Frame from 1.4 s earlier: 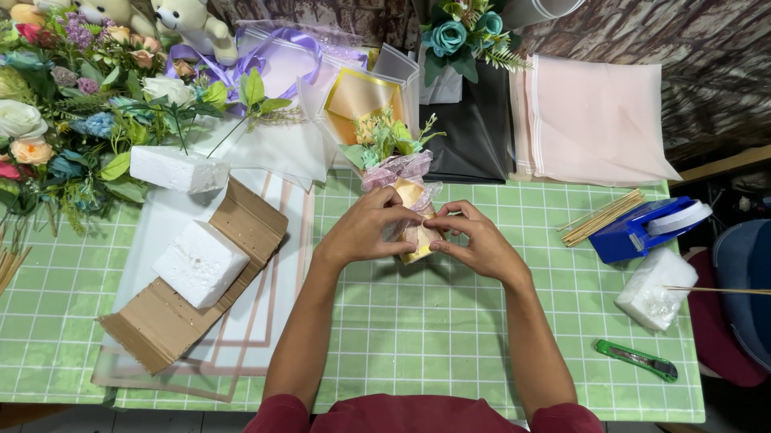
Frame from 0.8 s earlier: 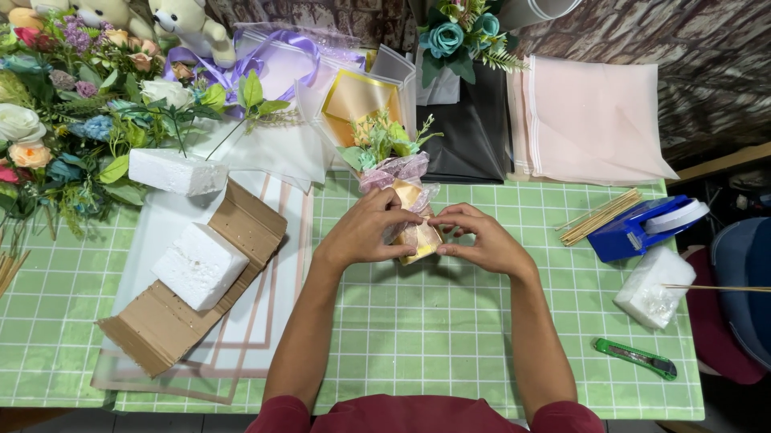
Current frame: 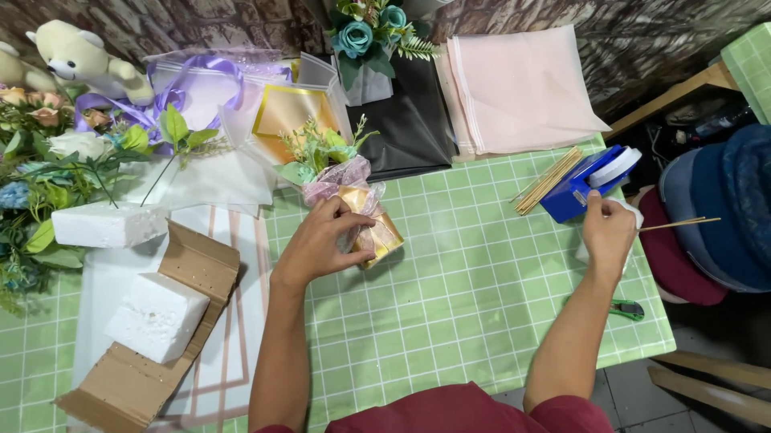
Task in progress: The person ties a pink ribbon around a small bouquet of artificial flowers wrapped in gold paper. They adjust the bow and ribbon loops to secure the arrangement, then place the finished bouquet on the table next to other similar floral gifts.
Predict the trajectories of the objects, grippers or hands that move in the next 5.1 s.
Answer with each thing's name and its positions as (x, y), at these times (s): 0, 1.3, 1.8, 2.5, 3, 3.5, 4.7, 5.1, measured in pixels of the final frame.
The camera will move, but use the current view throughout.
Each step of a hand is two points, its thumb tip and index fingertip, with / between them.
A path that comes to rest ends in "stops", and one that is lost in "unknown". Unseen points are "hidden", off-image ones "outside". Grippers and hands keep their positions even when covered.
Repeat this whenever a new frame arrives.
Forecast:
right hand: (597, 192)/(591, 206) (568, 210)/(570, 212) (560, 212)/(564, 214) (399, 229)/(402, 231) (384, 228)/(393, 228) (383, 228)/(390, 212) (402, 255)/(390, 204) (413, 226)/(402, 203)

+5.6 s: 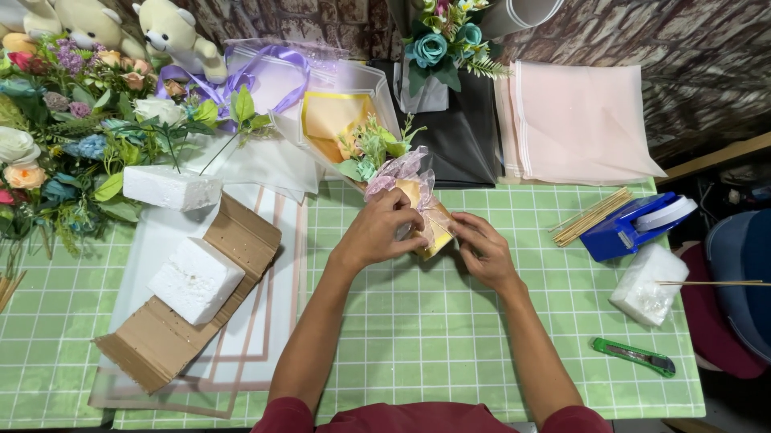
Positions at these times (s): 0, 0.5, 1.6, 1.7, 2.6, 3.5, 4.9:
right hand: (461, 236)/(447, 224) (610, 233)/(618, 226) (640, 236)/(641, 235) (632, 238)/(634, 237) (605, 247)/(605, 248) (441, 231)/(437, 234) (422, 232)/(443, 233)

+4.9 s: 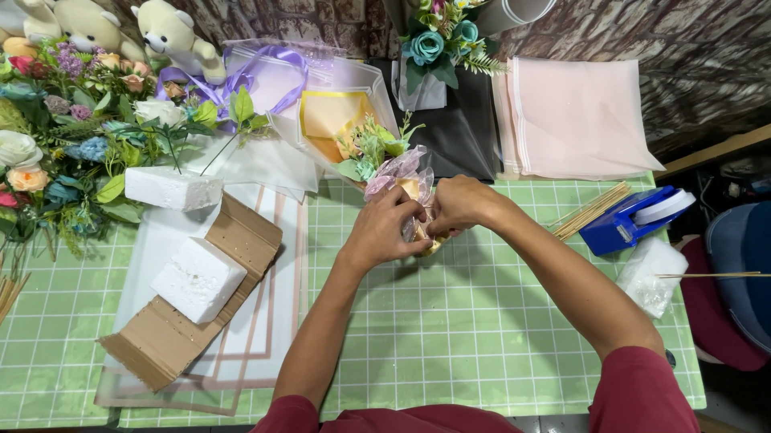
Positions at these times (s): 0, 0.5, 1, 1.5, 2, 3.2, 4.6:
small flower bouquet in gold paper with pink ribbon: (379, 160) (381, 160) (380, 161) (381, 160) (398, 172) stops
left hand: (427, 245)/(419, 221) (427, 246)/(420, 222) (427, 241)/(418, 222) (415, 233)/(406, 209) (387, 212)/(370, 242) (379, 221)/(372, 214) (401, 238)/(414, 233)
right hand: (422, 229)/(442, 230) (429, 232)/(459, 236) (440, 234)/(473, 238) (454, 202)/(449, 191) (439, 242)/(435, 234) (436, 226)/(426, 228) (460, 218)/(453, 207)

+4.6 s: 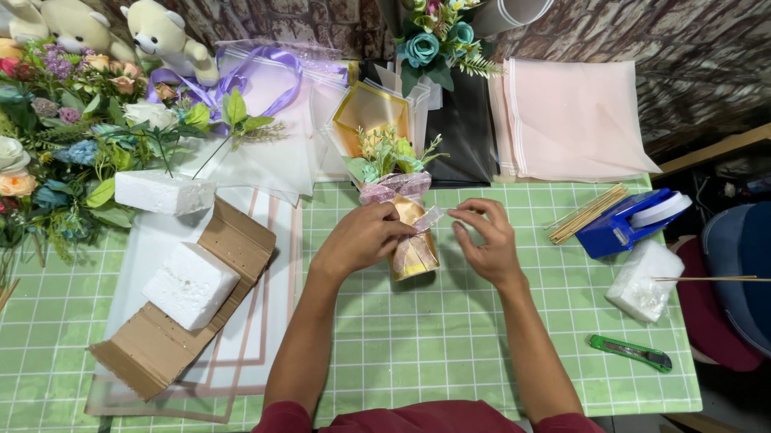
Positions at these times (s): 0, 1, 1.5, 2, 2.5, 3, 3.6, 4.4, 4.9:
right hand: (457, 220)/(449, 209) (548, 207)/(551, 200) (632, 228)/(624, 228) (626, 231)/(647, 237) (599, 243)/(605, 245) (562, 236)/(566, 234) (426, 216)/(424, 217) (412, 219)/(418, 222) (412, 218)/(422, 217)

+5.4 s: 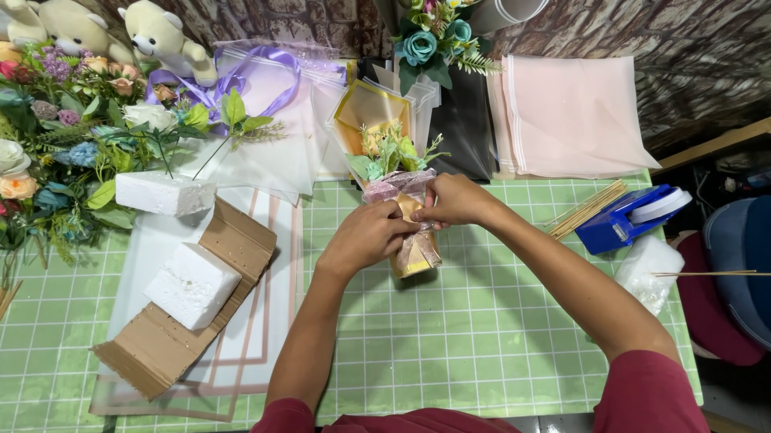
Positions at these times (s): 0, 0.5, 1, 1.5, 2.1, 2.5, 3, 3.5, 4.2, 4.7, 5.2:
left hand: (401, 236)/(414, 232) (402, 237)/(418, 232) (392, 224)/(392, 221) (380, 232)/(377, 240) (372, 244)/(363, 238) (380, 227)/(376, 227) (393, 233)/(380, 232) stops
right hand: (414, 220)/(430, 217) (420, 219)/(438, 215) (433, 215)/(425, 203) (405, 234)/(400, 227) (407, 239)/(400, 237) (404, 239)/(398, 236) (405, 238)/(400, 235) (419, 236)/(409, 221) (629, 229)/(630, 237) (631, 232)/(634, 227) (606, 237)/(618, 244)

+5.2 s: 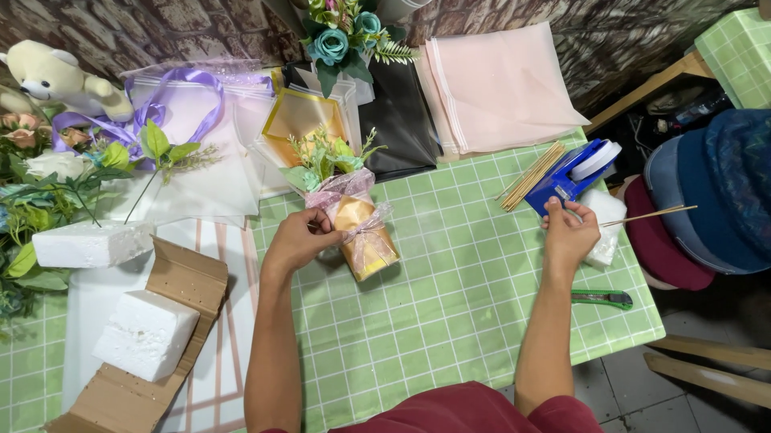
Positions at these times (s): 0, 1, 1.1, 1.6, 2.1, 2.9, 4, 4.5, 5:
left hand: (346, 240)/(331, 235) (345, 238)/(331, 233) (346, 238)/(331, 233) (344, 240)/(333, 233) (343, 237)/(334, 231) (348, 239)/(338, 232) (338, 236)/(323, 241) (315, 207)/(312, 203) (346, 240)/(340, 237)
right hand: (552, 199)/(565, 204) (498, 198)/(501, 197) (475, 187)/(477, 186) (355, 232)/(358, 224) (350, 236)/(356, 229) (351, 222)/(343, 226) (377, 194)/(370, 189) (357, 205)/(349, 164) (365, 198)/(363, 193)

